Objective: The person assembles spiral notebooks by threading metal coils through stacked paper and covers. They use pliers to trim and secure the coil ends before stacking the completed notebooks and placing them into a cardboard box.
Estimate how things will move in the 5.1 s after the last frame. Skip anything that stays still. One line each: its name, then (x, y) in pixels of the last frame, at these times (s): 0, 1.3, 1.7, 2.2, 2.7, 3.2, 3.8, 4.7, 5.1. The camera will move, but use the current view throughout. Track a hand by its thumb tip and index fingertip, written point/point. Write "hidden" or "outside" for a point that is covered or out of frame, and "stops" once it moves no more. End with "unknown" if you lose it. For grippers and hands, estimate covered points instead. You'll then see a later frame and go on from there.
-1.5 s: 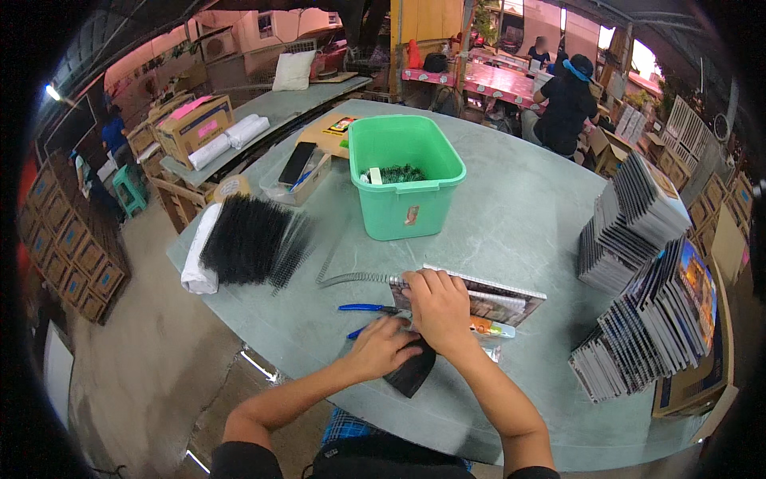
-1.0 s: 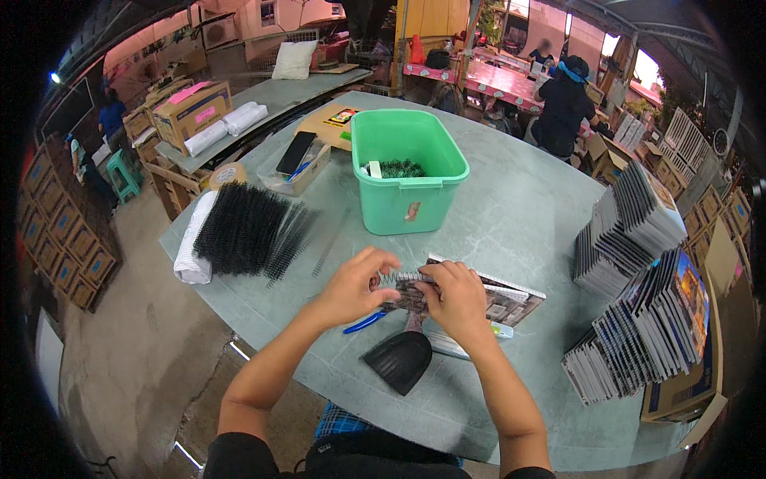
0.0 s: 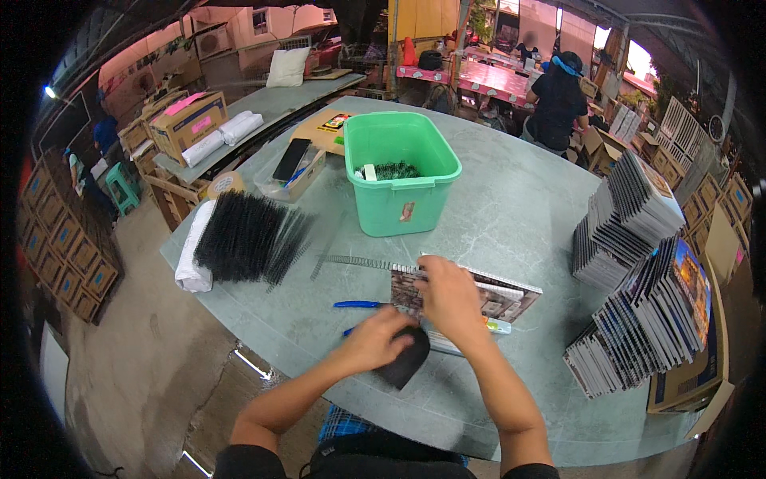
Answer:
black rubber pad: (405, 359) (412, 311) (416, 264) (409, 370) (402, 367) (402, 367) (408, 371) (408, 278) (433, 324)
notebook with picture cover: (407, 290) (445, 288) (467, 292) (416, 299) (433, 296) (432, 300) (414, 297) (454, 299) (456, 303)
black spiral coil: (377, 263) (385, 255) (447, 276) (375, 277) (342, 285) (337, 284) (368, 273) (441, 286) (367, 269)
left hand: (406, 333)/(407, 315) (408, 288)/(421, 268) (409, 260)/(414, 238) (415, 349)/(415, 334) (420, 297)/(421, 282) (422, 295)/(412, 286) (419, 355)/(417, 333) (396, 270)/(402, 254) (417, 296)/(419, 284)
right hand: (421, 279)/(426, 269) (462, 296)/(465, 280) (495, 299)/(495, 291) (432, 297)/(434, 285) (438, 299)/(436, 286) (438, 298)/(438, 288) (430, 293)/(437, 285) (485, 302)/(481, 296) (483, 304)/(478, 301)

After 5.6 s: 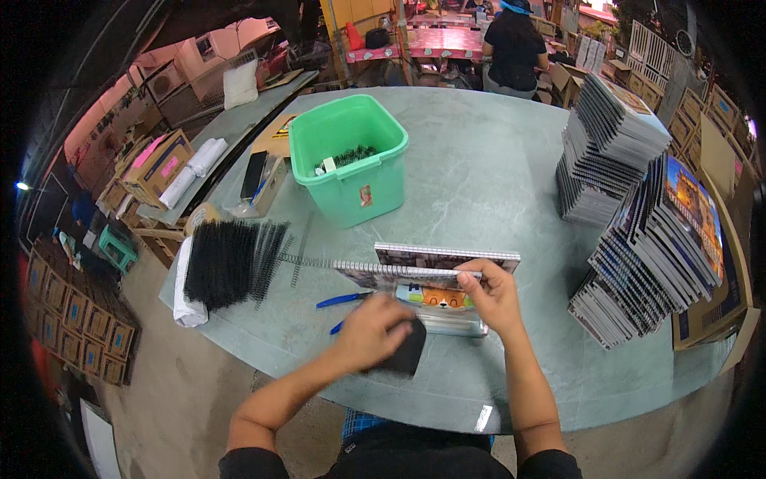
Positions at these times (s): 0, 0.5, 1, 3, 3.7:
black rubber pad: (403, 347) (401, 365) (401, 365) (376, 269) (422, 303)
notebook with picture cover: (407, 278) (394, 282) (396, 281) (432, 276) (438, 274)
black spiral coil: (353, 266) (320, 277) (390, 272) (426, 267) (352, 255)
left hand: (403, 322)/(401, 309) (386, 283)/(387, 266) (389, 279)/(383, 269) (354, 255)/(347, 236) (404, 280)/(410, 263)
right hand: (458, 278)/(456, 272) (409, 280)/(408, 264) (406, 278)/(411, 268) (455, 269)/(453, 266) (453, 269)/(450, 265)

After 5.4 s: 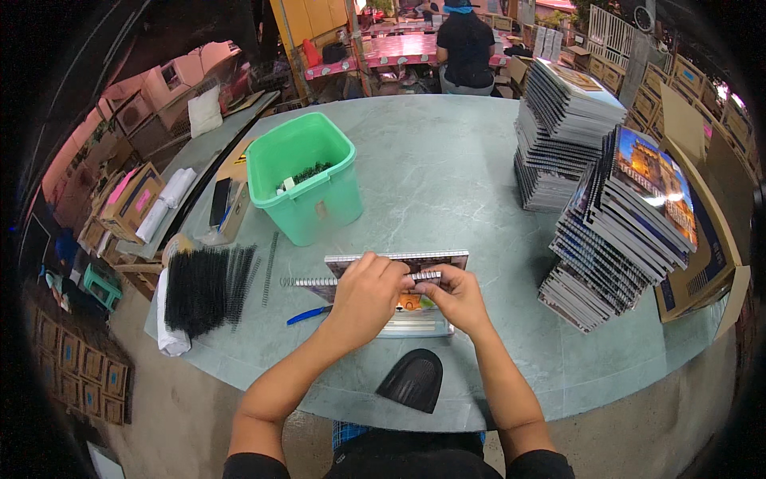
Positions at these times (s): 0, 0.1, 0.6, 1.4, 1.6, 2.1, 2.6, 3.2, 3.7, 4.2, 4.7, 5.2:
blue-handled pliers: (309, 315) (309, 315) (309, 315) (283, 297) (279, 299) (266, 307) (248, 303) (256, 311) (304, 307) (308, 308) (311, 307) (282, 316)
notebook with picture cover: (359, 289) (353, 289) (350, 283) (375, 291) (376, 292) (374, 296) (381, 293) (379, 278) (369, 301) (652, 39) (661, 184) (644, 179)
black spiral coil: (335, 281) (342, 279) (352, 270) (403, 263) (414, 266) (410, 269) (414, 269) (380, 261) hidden hidden hidden hidden
left hand: (406, 288)/(404, 268) (422, 285)/(417, 266) (425, 293)/(416, 282) (318, 308)/(326, 297) (320, 307)/(326, 294) (320, 299)/(322, 301) (316, 294)/(313, 297) (322, 298)/(329, 295) (331, 317)/(317, 297) (327, 316)/(311, 295) (327, 317)/(311, 298) (270, 298)/(263, 298)
right hand: (423, 286)/(414, 276) (424, 286)/(417, 281) (435, 282)/(431, 270) (331, 270)/(311, 259) (334, 270)/(313, 261) (331, 269)/(311, 266) (334, 268)/(325, 256) (311, 202)/(308, 176) (405, 309)/(391, 289) (706, 106)/(702, 79) (682, 208)/(683, 183) (584, 212)/(576, 175)

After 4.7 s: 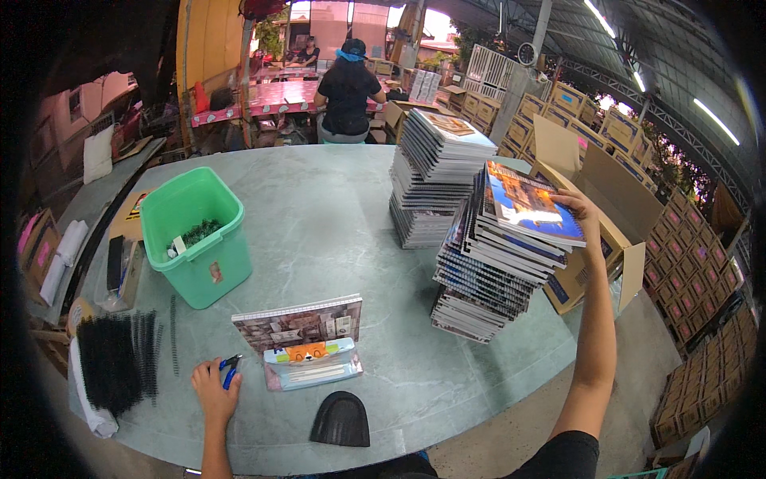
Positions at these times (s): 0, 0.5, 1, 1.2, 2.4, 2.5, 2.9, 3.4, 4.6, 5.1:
black rubber pad: (341, 420) (341, 420) (341, 420) (341, 420) (341, 420) (341, 420) (341, 420) (312, 396) (261, 358) (255, 336)
notebook with picture cover: (299, 326) (299, 326) (297, 333) (299, 331) (296, 336) (296, 337) (298, 334) (270, 337) (284, 343) (303, 335)
black spiral coil: (174, 335) (172, 336) (191, 402) (213, 338) (230, 337) (228, 342) (198, 352) (221, 311) (194, 348) (293, 332)
left hand: (238, 378)/(218, 362) (179, 367)/(172, 368) (173, 342)/(174, 331) (215, 340)/(215, 325) (234, 341)/(228, 336) (230, 345)/(224, 341) (220, 343)/(216, 336) (303, 391)/(291, 369) (234, 347)/(231, 330) (257, 340)/(257, 321)
right hand: (555, 218)/(554, 198) (460, 245)/(450, 217) (251, 331)/(252, 320) (239, 336)/(248, 324) (249, 337)/(242, 326) (255, 339)/(246, 327) (250, 332)/(242, 319) (284, 316)/(278, 300) (297, 335)/(289, 330) (326, 326)/(323, 317)

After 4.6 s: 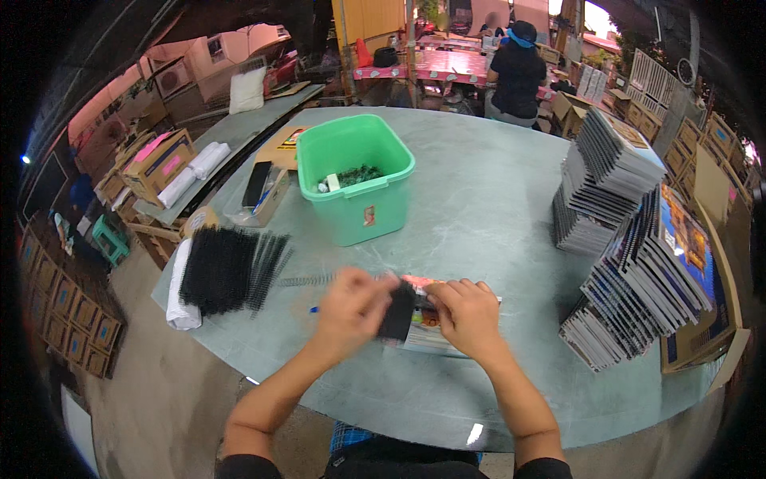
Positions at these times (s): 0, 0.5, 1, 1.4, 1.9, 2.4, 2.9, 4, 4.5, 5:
black rubber pad: (397, 311) (401, 288) (416, 279) (447, 336) (450, 386) (437, 401) stops
blue-handled pliers: (315, 310) (315, 310) (315, 310) (315, 310) (315, 310) (315, 310) (315, 310) (352, 291) (346, 313) (343, 301)
notebook with picture cover: (426, 304) (444, 302) (451, 300) (426, 282) (423, 286) (429, 297) (401, 295) (414, 302) (418, 305) (431, 287)
black spiral coil: (326, 280) (435, 295) (449, 292) (425, 271) (422, 274) (390, 286) (402, 287) (450, 280) (456, 290) (430, 266)
left hand: (371, 292)/(376, 274) (397, 292)/(405, 274) (404, 274)/(404, 252) (431, 309)/(440, 291) (454, 360)/(462, 344) (448, 305)/(447, 288) (481, 311)/(481, 297) (359, 304)/(367, 291) (362, 300)/(366, 303) (351, 312)/(348, 292)
right hand: (437, 300)/(431, 292) (469, 300)/(470, 291) (469, 294)/(466, 289) (489, 289)/(470, 280) (476, 294)/(465, 273) (465, 308)/(460, 290) (473, 310)/(469, 300) (374, 274)/(356, 259) (378, 274)/(377, 261) (402, 233)/(399, 189)

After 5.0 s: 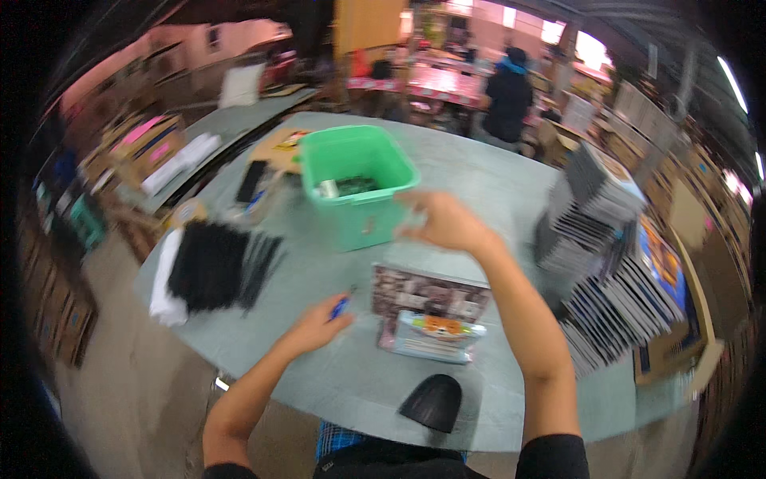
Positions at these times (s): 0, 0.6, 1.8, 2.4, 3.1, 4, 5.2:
blue-handled pliers: (341, 307) (333, 306) (351, 305) (337, 307) (338, 307) (357, 316) (357, 316)
notebook with picture cover: (431, 295) (594, 219) (661, 253) stops
left hand: (348, 317)/(343, 297) (333, 312)/(321, 292) (346, 312)/(334, 294) (331, 314)/(319, 296) (332, 314)/(319, 296) (342, 275)/(338, 254) (603, 269)/(586, 277)
right hand: (406, 242)/(405, 200) (623, 239)/(630, 210) (608, 473)/(607, 474) (509, 371)/(500, 370) (507, 369)/(498, 369) (509, 374)/(500, 372) (519, 394)/(511, 391)

